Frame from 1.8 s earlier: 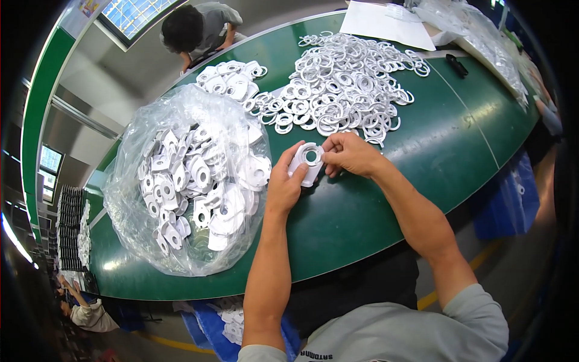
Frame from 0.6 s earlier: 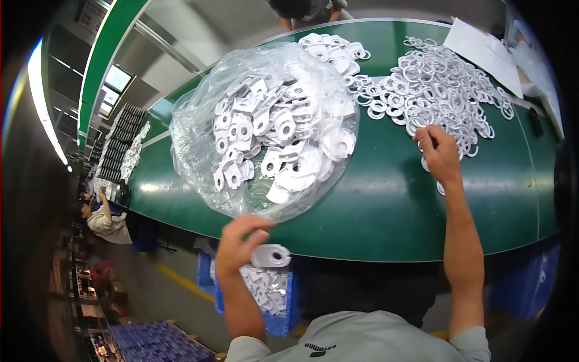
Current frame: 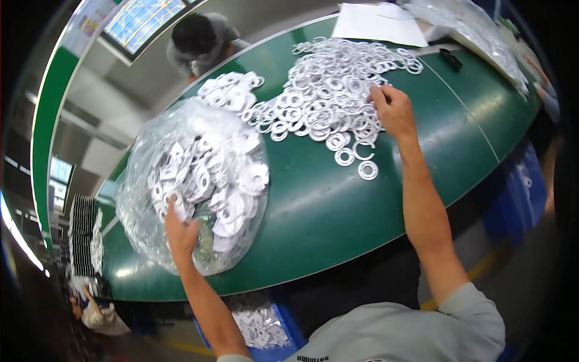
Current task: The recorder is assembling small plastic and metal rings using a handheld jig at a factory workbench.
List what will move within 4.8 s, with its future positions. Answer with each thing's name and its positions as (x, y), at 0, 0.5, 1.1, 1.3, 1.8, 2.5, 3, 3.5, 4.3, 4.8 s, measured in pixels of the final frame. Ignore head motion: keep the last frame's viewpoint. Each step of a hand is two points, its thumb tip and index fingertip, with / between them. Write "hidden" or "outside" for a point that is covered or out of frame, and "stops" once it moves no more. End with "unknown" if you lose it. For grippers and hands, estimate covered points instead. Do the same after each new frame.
white plastic housing with round hole: (179, 207) (294, 167) (319, 169) (318, 171) (304, 167) (305, 167) (312, 168) stops
flat white plastic ring: (345, 157) (342, 158) (317, 157) (317, 160) (302, 157) (301, 157) (309, 157) stops
thin white C-shaped ring: (364, 149) hidden hidden hidden (359, 146) (329, 137) (308, 151) (308, 154) stops
left hand: (191, 220)/(178, 204) (276, 157)/(282, 150) (319, 167)/(315, 155) (317, 164)/(316, 158) (299, 159)/(300, 155) (298, 158)/(300, 155) (296, 156)/(309, 154) (295, 155)/(310, 153) (301, 158)/(308, 155) (304, 159)/(309, 154)
right hand: (372, 89)/(372, 101) (351, 156)/(355, 147) (325, 151)/(333, 146) (324, 153)/(331, 146) (363, 144)/(358, 138) (334, 131)/(333, 127) (320, 145)/(323, 147) (320, 151)/(327, 155) (316, 155)/(327, 154) (313, 170)/(323, 157)

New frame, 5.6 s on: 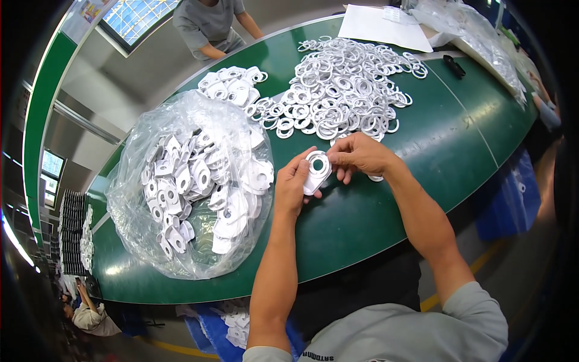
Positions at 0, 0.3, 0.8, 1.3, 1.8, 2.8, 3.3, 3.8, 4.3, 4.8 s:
white plastic housing with round hole: (316, 173) (316, 175) (311, 170) (310, 176) (304, 192) hidden hidden hidden hidden hidden
white plastic housing with round hole: hidden hidden hidden hidden hidden (177, 216) (302, 174) (302, 171) (308, 165) (309, 169)
flat white plastic ring: (318, 165) (319, 168) (315, 163) (313, 170) (309, 187) hidden hidden hidden hidden hidden
flat white plastic ring: (375, 176) (375, 176) (375, 176) (375, 176) (375, 176) (375, 176) (375, 176) (375, 176) (374, 169) (305, 161)
thin white C-shaped ring: (318, 164) (319, 167) (315, 162) (313, 167) (311, 185) hidden hidden hidden hidden hidden
left hand: (305, 158)/(314, 150) (307, 161)/(315, 154) (305, 158)/(310, 155) (304, 161)/(309, 163) (296, 185)/(296, 187) (172, 222)/(166, 214) (292, 168)/(282, 154) (290, 168)/(288, 166) (306, 164)/(303, 155) (307, 163)/(306, 155)
right hand: (330, 156)/(329, 163) (328, 162)/(329, 168) (326, 166)/(326, 163) (318, 160)/(315, 155) (321, 151)/(320, 155) (393, 89)/(389, 99) (402, 107)/(409, 94) (402, 104)/(408, 102) (374, 172)/(379, 160) (320, 144)/(324, 132)

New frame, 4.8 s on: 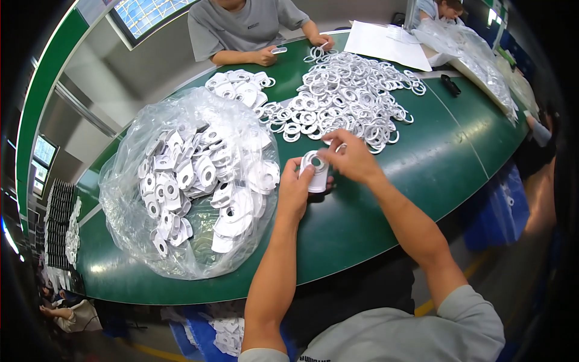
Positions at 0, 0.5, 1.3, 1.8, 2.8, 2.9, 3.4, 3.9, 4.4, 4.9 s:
white plastic housing with round hole: (314, 172) (304, 168) (314, 172) (316, 169) (314, 169) (314, 170) (324, 161) (324, 157) (324, 160) (317, 174)
flat white plastic ring: (316, 162) (303, 159) (315, 162) (317, 159) (315, 160) (314, 159) (319, 158) (317, 158) (319, 156) (319, 167)
thin white C-shaped ring: hidden (347, 121) (318, 161) (318, 150) (314, 159) (313, 159) (323, 156) (324, 151) (325, 151) (319, 167)
left hand: (313, 166)/(311, 159) (301, 161)/(300, 157) (316, 164)/(310, 160) (299, 157)/(310, 155) (301, 158)/(311, 157) (305, 160)/(310, 157) (317, 162)/(314, 153) (318, 160)/(316, 148) (319, 164)/(317, 144) (308, 166)/(313, 154)
right hand: (326, 149)/(330, 138) (343, 121)/(346, 120) (325, 156)/(329, 160) (329, 148)/(330, 156) (323, 155)/(329, 162) (323, 156)/(331, 162) (324, 168)/(332, 153) (326, 160)/(327, 155) (335, 155)/(337, 160) (329, 161)/(330, 172)

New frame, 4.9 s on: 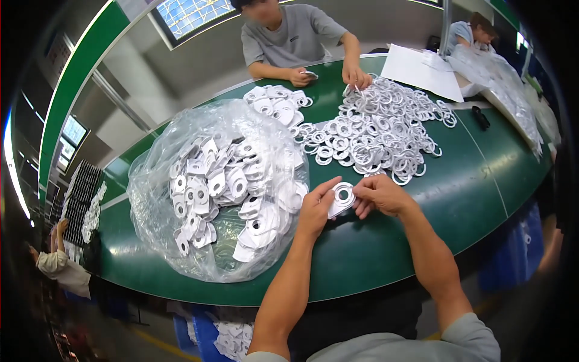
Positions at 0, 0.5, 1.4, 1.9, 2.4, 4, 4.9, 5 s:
white plastic housing with round hole: (340, 200) (334, 196) (332, 193) (326, 197) (335, 202) hidden hidden hidden
white plastic housing with round hole: hidden hidden hidden hidden hidden (181, 248) (324, 183) (328, 189)
left hand: (332, 192)/(339, 180) (335, 197)/(333, 180) (341, 202)/(328, 179) (331, 197)/(325, 185) (335, 195)/(336, 192) (182, 252)/(164, 238) (315, 184)/(313, 179) (320, 188)/(318, 184)
right hand: (353, 189)/(353, 199) (350, 194)/(349, 196) (349, 197)/(349, 194) (345, 192)/(339, 182) (344, 185)/(350, 188) (368, 161)/(367, 176) (408, 139)/(415, 132) (398, 145)/(408, 133)

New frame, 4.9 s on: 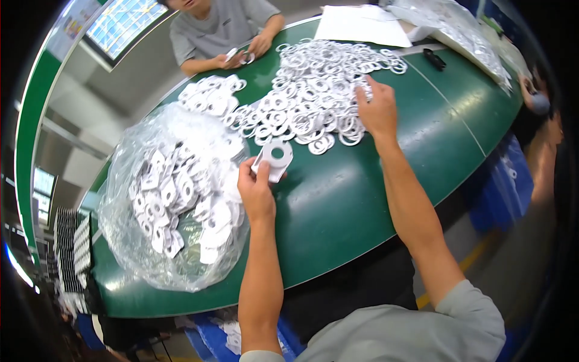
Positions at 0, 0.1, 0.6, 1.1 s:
left hand: (263, 164)/(261, 159) (270, 166)/(269, 163) (273, 166)/(271, 166) (275, 164)/(273, 166)
right hand: (356, 93)/(364, 84) (347, 102)/(357, 87) (360, 67)/(365, 71) (240, 128)/(236, 118)

